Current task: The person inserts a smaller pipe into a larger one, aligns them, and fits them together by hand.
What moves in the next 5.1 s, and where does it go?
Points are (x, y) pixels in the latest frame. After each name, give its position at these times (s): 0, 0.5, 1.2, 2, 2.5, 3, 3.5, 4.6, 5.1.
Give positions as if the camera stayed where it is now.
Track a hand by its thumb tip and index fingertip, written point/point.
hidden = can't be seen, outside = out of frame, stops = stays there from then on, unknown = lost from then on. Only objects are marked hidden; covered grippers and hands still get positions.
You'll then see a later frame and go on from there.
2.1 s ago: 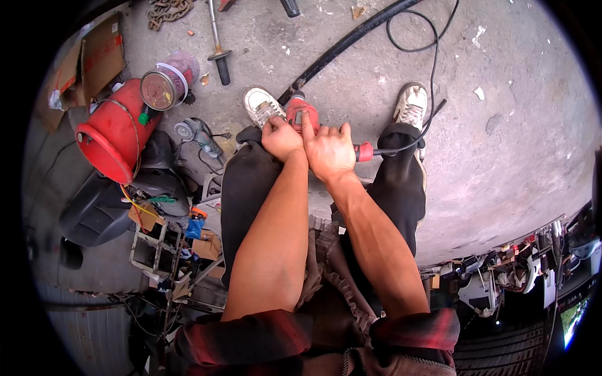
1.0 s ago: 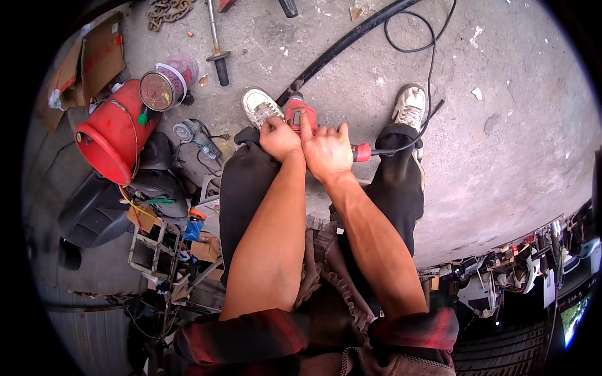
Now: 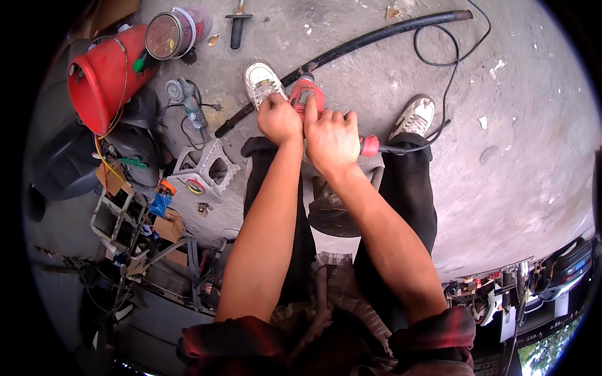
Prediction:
red corded electric drill: (309, 99) (311, 89) (386, 118) (445, 34) (511, 109) (479, 102) hidden (482, 108) (482, 108)
black pipe with narrow rusty end: (245, 112) (245, 112) (245, 112) (245, 112) (264, 99) (263, 96) (263, 96) (257, 87) (257, 83)
wider black pipe with drilled hole: (384, 33) (384, 33) (384, 33) (384, 33) (384, 33) (384, 33) (379, 37) (397, 32) (396, 36)
left hand: (273, 92)/(281, 97) (280, 80)/(286, 84) (212, 140)/(199, 111) (193, 166)/(182, 134) (265, 103)/(262, 85) (294, 83)/(289, 74) (295, 82)/(292, 74) (289, 74)/(290, 65) (270, 93)/(263, 87)
right hand: (320, 131)/(319, 98) (317, 123)/(314, 96) (385, 151)/(369, 111) (427, 117)/(434, 83) (508, 110)/(502, 101) (459, 89)/(462, 83) (362, 42)/(354, 38) (382, 40)/(379, 36) (391, 41)/(388, 36)

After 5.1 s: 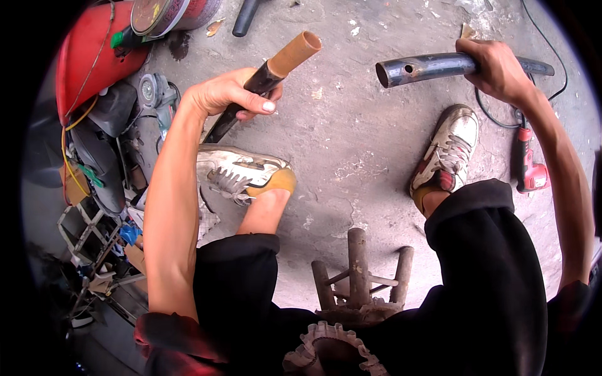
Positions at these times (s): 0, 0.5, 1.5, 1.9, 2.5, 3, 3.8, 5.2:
black pipe with narrow rusty end: (254, 89) (255, 60) (257, 142) (258, 141) (161, 109) (176, 200) (197, 255) (215, 98)
wider black pipe with drilled hole: (470, 64) (456, 54) (463, 94) (463, 94) (464, 13) hidden outside (407, 282)
left hand: (274, 111)/(264, 101) (281, 69)/(264, 73) (277, 135)/(268, 128) (274, 136)/(270, 127) (183, 94)/(165, 117) (199, 331)/(175, 304) outside (203, 375)/(183, 273)
right hand: (471, 67)/(471, 57) (462, 59)/(464, 45) (465, 91)/(468, 84) (465, 89)/(469, 84) (479, 19)/outside unknown

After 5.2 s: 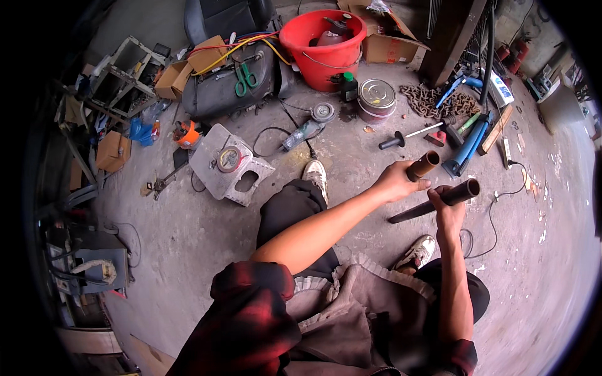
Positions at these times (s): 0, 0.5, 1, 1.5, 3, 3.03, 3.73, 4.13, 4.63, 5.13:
black pipe with narrow rusty end: (416, 170) (427, 169) (424, 202) (387, 205) (387, 198) (387, 199) (387, 196) (394, 198) (403, 199) (402, 198)
wider black pipe with drilled hole: (438, 200) (441, 201) (451, 196) (420, 205) (414, 212) (413, 212) (410, 216) (412, 219) (419, 228) (414, 231)
left hand: (430, 186)/(415, 181) (446, 188)/(426, 179) (425, 228)/(417, 209) (391, 233)/(395, 219) (396, 228)/(401, 213) (396, 229)/(401, 213) (394, 227)/(400, 209) (394, 226)/(405, 209) (402, 223)/(410, 210) (399, 220)/(410, 210)
right hand: (433, 189)/(436, 199) (438, 186)/(442, 193) (430, 194)/(432, 197) (405, 214)/(412, 208) (406, 218)/(411, 207) (406, 218)/(410, 208) (403, 221)/(408, 210) (404, 224)/(409, 212) (409, 229)/(414, 216) (408, 229)/(413, 217)

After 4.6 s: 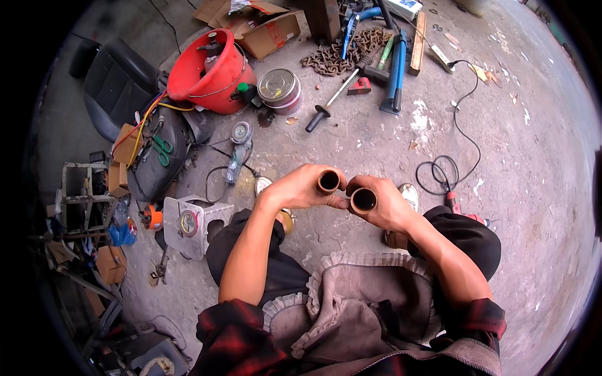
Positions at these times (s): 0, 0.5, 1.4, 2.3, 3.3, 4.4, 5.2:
black pipe with narrow rusty end: (327, 182) (327, 181) (305, 147) (198, 245) (74, 228) (68, 198) (58, 100)
wider black pipe with drilled hole: (362, 200) (359, 206) (401, 154) (365, 197) (321, 215) (345, 211) (320, 209)
left hand: (339, 207)/(343, 188) (336, 205)/(342, 187) (327, 153)/(316, 155) (222, 238)/(212, 229) (160, 220)/(162, 211) (194, 189)/(207, 188) unknown
right hand: (351, 208)/(351, 191) (350, 208)/(351, 192) (384, 166)/(387, 157) (361, 208)/(353, 189) (316, 224)/(293, 202) (315, 214)/(293, 190) (309, 217)/(290, 184)

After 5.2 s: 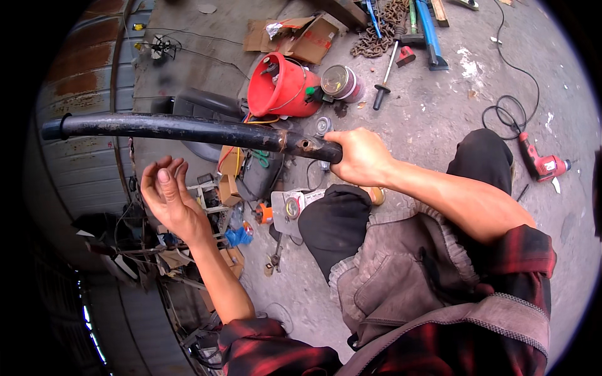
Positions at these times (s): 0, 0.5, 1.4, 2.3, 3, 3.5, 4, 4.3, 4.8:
black pipe with narrow rusty end: (169, 128) (173, 142) (175, 161) (171, 168) (176, 166) (192, 130) (204, 81) (273, 43) (258, 72)
wider black pipe with drilled hole: (353, 156) (369, 162) (362, 158) (365, 160) (368, 160) (362, 153) (371, 148) (389, 152) (341, 155)
left hand: (160, 174)/(157, 159) (155, 114)/(175, 131) (144, 148)/(164, 161) (143, 154)/(163, 168) (175, 151)/(192, 166) (285, 126)/(287, 133) (342, 119)/(338, 125) (365, 122)/(360, 125) (329, 121)/(332, 119)
right hand: (342, 162)/(326, 142) (341, 168)/(328, 152) (337, 166)/(324, 154) (338, 167)/(326, 154) (341, 169)/(329, 155) (359, 157)/(357, 149) (368, 159)/(370, 136) (397, 150)/(388, 131) (379, 121)/(376, 115)

